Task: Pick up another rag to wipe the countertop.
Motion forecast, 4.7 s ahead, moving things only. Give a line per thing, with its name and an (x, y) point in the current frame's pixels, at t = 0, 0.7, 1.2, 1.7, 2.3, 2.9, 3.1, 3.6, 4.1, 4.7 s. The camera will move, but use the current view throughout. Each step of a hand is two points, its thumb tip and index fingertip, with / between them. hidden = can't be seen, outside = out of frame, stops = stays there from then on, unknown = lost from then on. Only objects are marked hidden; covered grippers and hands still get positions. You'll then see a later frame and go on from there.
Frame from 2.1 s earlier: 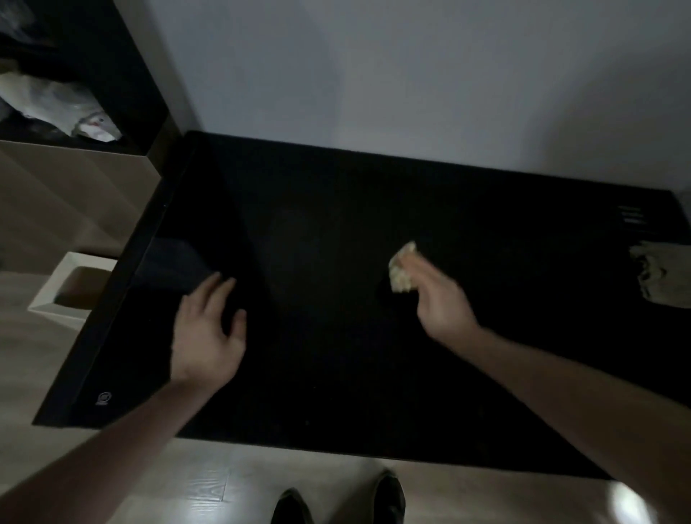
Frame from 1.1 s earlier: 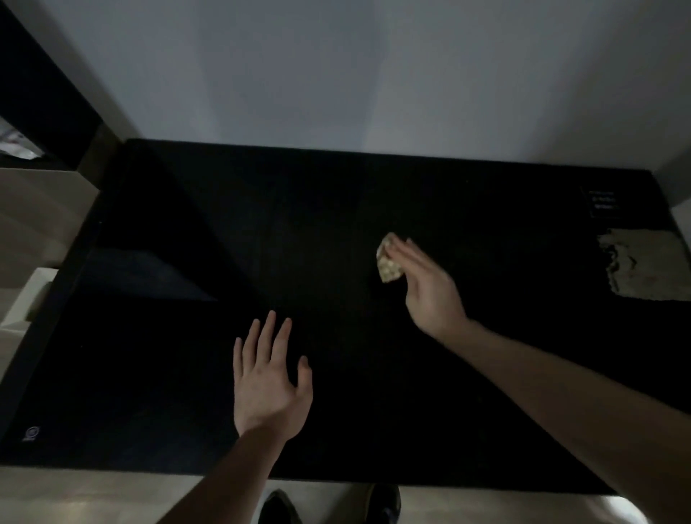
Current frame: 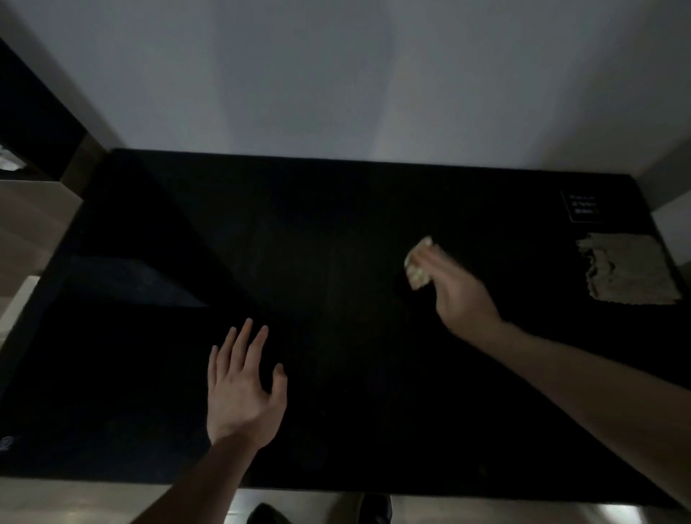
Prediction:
yellow checkered rag: (419, 264) (404, 456) (475, 227) (390, 407) (499, 247) (436, 433) (453, 359) (501, 225) (528, 471) (543, 252)
right hand: (433, 277)/(419, 258) (402, 491)/(380, 464) (469, 240)/(471, 217) (403, 439)/(383, 398) (508, 270)/(499, 242) (455, 442)/(431, 407) (483, 370)/(456, 343) (502, 244)/(503, 216) (542, 478)/(501, 453) (534, 271)/(531, 244)

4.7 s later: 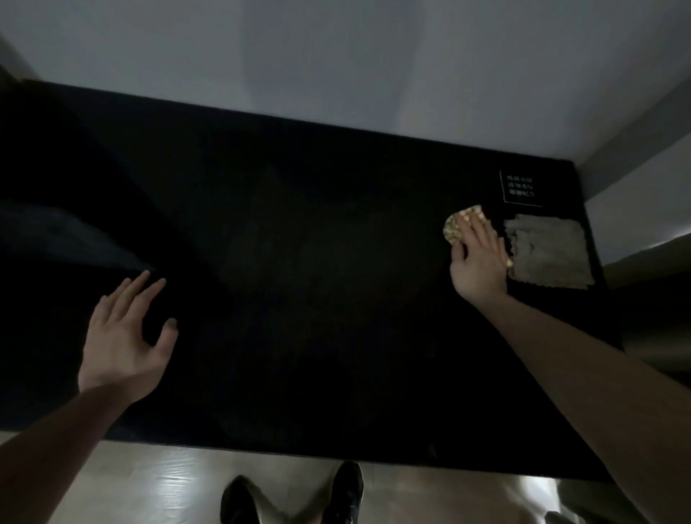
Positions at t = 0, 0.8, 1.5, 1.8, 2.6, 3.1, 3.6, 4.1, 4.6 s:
yellow checkered rag: (469, 228) (428, 310) (305, 314) (363, 361) (383, 337) (434, 359) (559, 339) (350, 300) (366, 279)
right hand: (457, 246)/(458, 219) (432, 331)/(418, 294) (297, 341)/(286, 300) (357, 384)/(351, 340) (370, 366)/(381, 329) (425, 384)/(430, 344) (533, 345)/(561, 332) (339, 323)/(350, 283) (348, 288)/(375, 260)

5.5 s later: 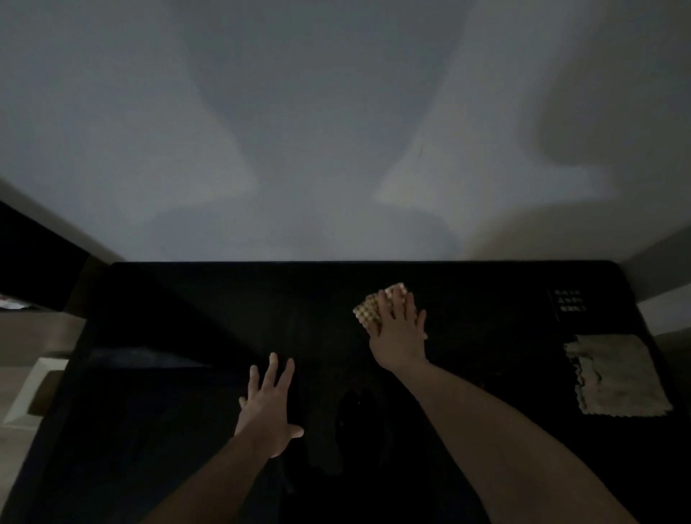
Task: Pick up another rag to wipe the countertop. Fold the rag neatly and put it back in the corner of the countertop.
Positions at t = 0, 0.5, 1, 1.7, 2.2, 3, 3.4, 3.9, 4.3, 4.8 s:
yellow checkered rag: (381, 308) (378, 312) (529, 420) (582, 510) (659, 489) outside outside (668, 378) (624, 285) (602, 290)
left hand: (301, 428)/(288, 356) (301, 429)/(288, 354) (301, 430)/(289, 356) (303, 427)/(288, 366) (439, 512)/(407, 453) outside outside (637, 361)/(635, 356) (609, 294)/(578, 261) (587, 327)/(578, 287)
right hand: (373, 323)/(382, 290) (377, 330)/(376, 300) (520, 431)/(548, 407) outside/(598, 486) (650, 501)/(656, 456) outside outside (677, 367)/(679, 351) (645, 286)/(636, 261) (614, 316)/(599, 300)

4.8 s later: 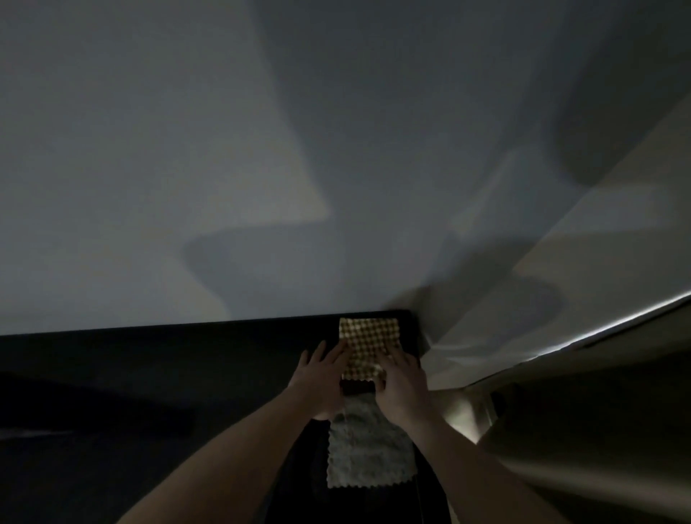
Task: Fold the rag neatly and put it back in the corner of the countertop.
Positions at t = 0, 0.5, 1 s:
left hand: (347, 390)/(351, 345) (345, 445)/(332, 412) (361, 458)/(366, 412)
right hand: (380, 374)/(377, 355) (396, 440)/(403, 426) (402, 437)/(412, 393)

